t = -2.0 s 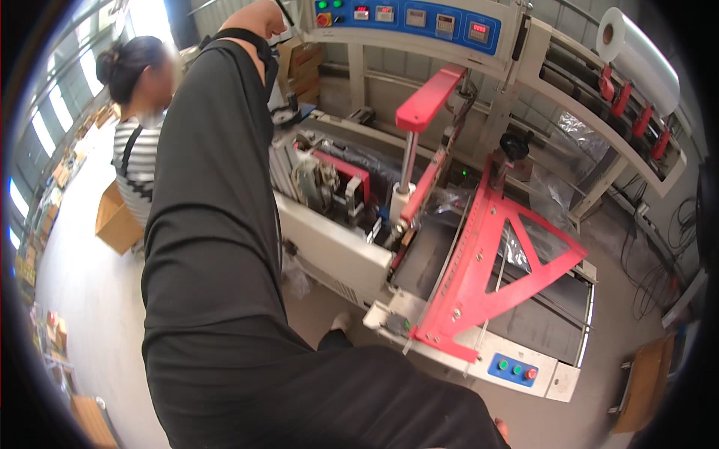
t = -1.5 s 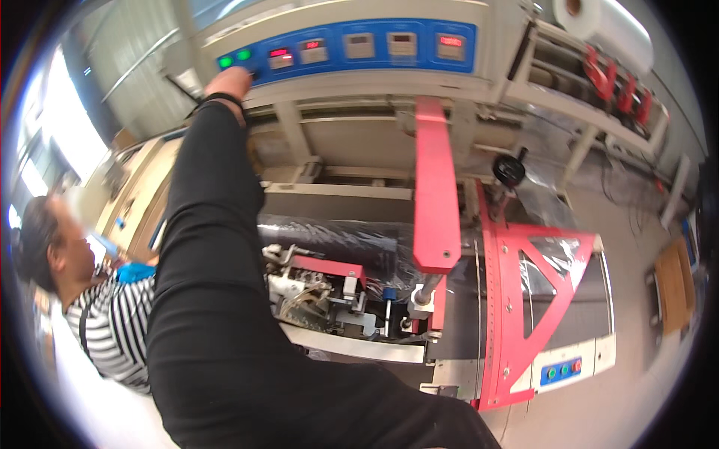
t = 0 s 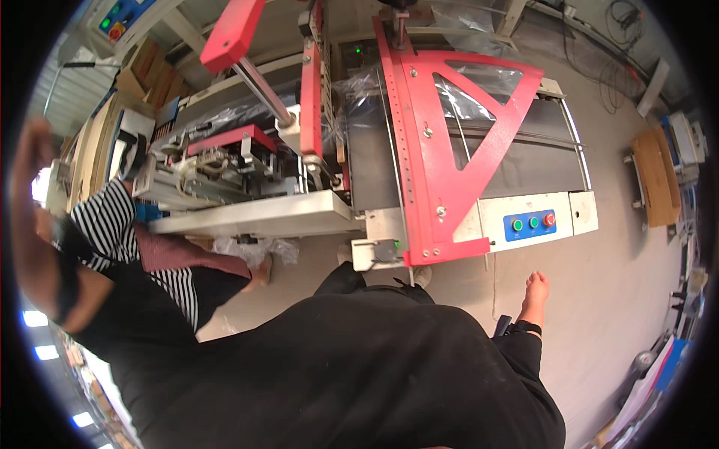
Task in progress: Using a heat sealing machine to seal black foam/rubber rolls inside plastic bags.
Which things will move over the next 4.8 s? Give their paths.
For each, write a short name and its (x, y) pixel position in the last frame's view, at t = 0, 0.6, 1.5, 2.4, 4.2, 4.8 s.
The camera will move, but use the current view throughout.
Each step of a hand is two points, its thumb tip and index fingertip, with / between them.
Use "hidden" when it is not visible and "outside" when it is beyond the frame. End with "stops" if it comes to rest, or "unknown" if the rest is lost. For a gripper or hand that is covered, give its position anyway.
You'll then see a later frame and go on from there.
clear plastic film: (357, 99) (345, 107) (337, 112) stops
right hand: (532, 274)/(534, 271) (515, 245)/(517, 235) (509, 249)/(511, 236) (511, 249)/(515, 228) (520, 248)/(516, 229) (517, 248)/(514, 230)

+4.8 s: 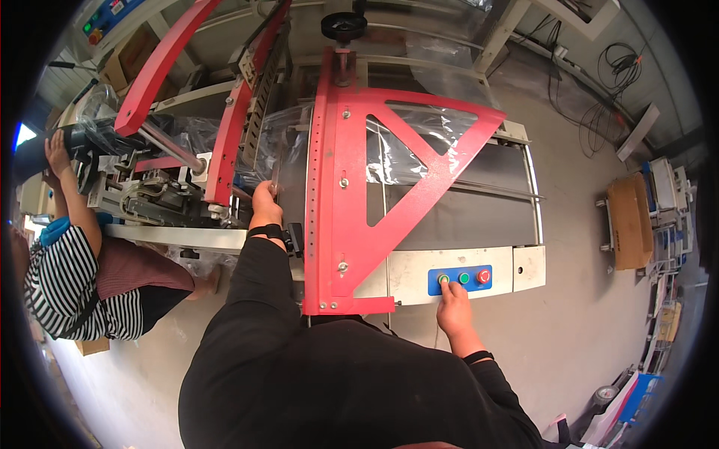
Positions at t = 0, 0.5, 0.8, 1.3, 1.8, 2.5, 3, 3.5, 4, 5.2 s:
left hand: (267, 181)/(272, 182) (260, 184)/(269, 191) (255, 177)/(268, 188) (261, 187)/(267, 188) (261, 180)/(269, 184) (273, 193)/(276, 197) (272, 190)/(277, 191) (260, 201)/(263, 199) (275, 190)/(282, 193) (274, 191)/(278, 195)

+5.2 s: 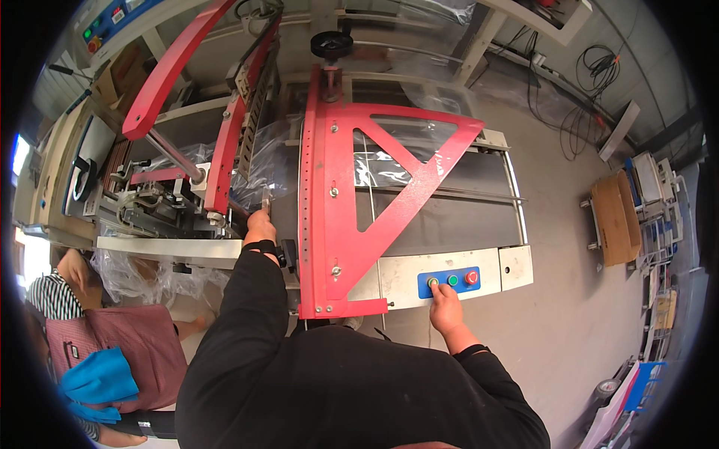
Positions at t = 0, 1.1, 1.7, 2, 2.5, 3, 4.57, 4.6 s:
left hand: (267, 206)/(270, 210) (260, 207)/(263, 210) (268, 214)/(274, 216) (271, 216)/(276, 219) (270, 225)/(272, 229) (214, 279)/(221, 260) (504, 353)/(504, 354) (510, 349)/(510, 351)
right hand: (438, 299)/(434, 285) (436, 299)/(432, 285) (436, 296)/(431, 285) (436, 298)/(432, 284) (436, 299)/(431, 284) (437, 300)/(434, 283) (544, 128)/(544, 126) (539, 119)/(538, 118)

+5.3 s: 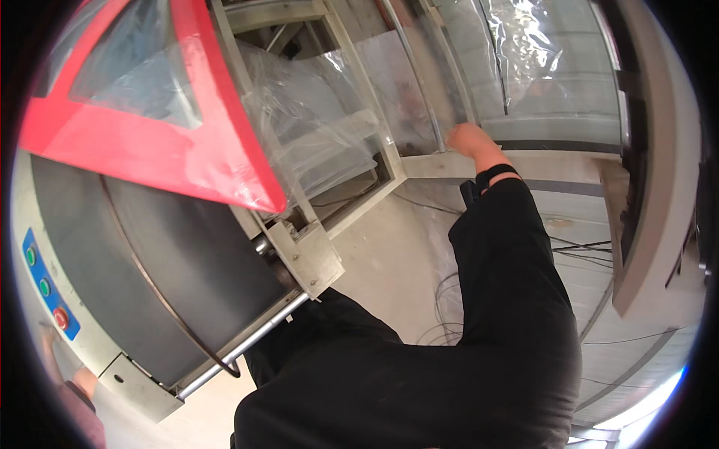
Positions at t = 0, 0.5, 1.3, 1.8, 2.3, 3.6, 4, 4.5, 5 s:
left hand: (209, 392)/(213, 393) (233, 393)/(238, 394) (260, 401)/(254, 396) (187, 442)/(189, 438) unknown
right hand: (450, 140)/(455, 136) (442, 148)/(452, 146) (445, 142)/(448, 138) (356, 243)/(359, 239) (145, 348)/(143, 325) (40, 278)/(42, 259) (46, 280)/(50, 268) (48, 279)/(52, 267) (45, 273)/(50, 263)

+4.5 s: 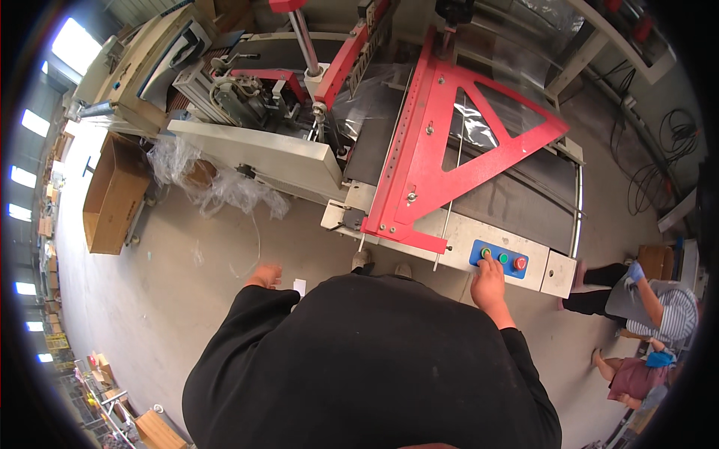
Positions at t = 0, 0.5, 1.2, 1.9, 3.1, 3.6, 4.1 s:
left hand: (281, 268)/(283, 270) (281, 258)/(282, 260) (284, 263)/(284, 267) (291, 261)/(292, 263) (286, 255)/(286, 254) (285, 258)/(285, 257) (293, 258)/(293, 255)

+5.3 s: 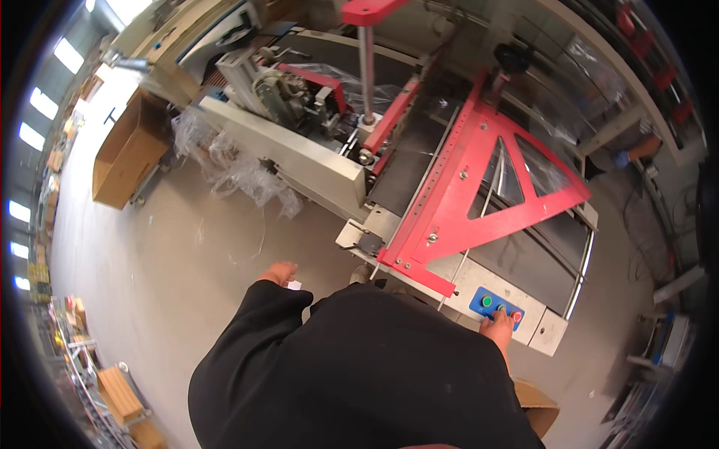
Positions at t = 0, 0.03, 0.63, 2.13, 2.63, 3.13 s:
cardboard box cart of black rolls: (537, 409) (537, 409) hidden (462, 437) (453, 426) (451, 414)
left hand: (296, 270)/(297, 271) (296, 270)/(297, 270) (294, 281)/(294, 285) (352, 243)/(357, 240) (443, 387)/(443, 370) (471, 368)/(465, 359)
right hand: (488, 320)/(494, 314) (488, 320)/(495, 314) (498, 297)/(505, 297) (445, 412)/(449, 414) outside outside

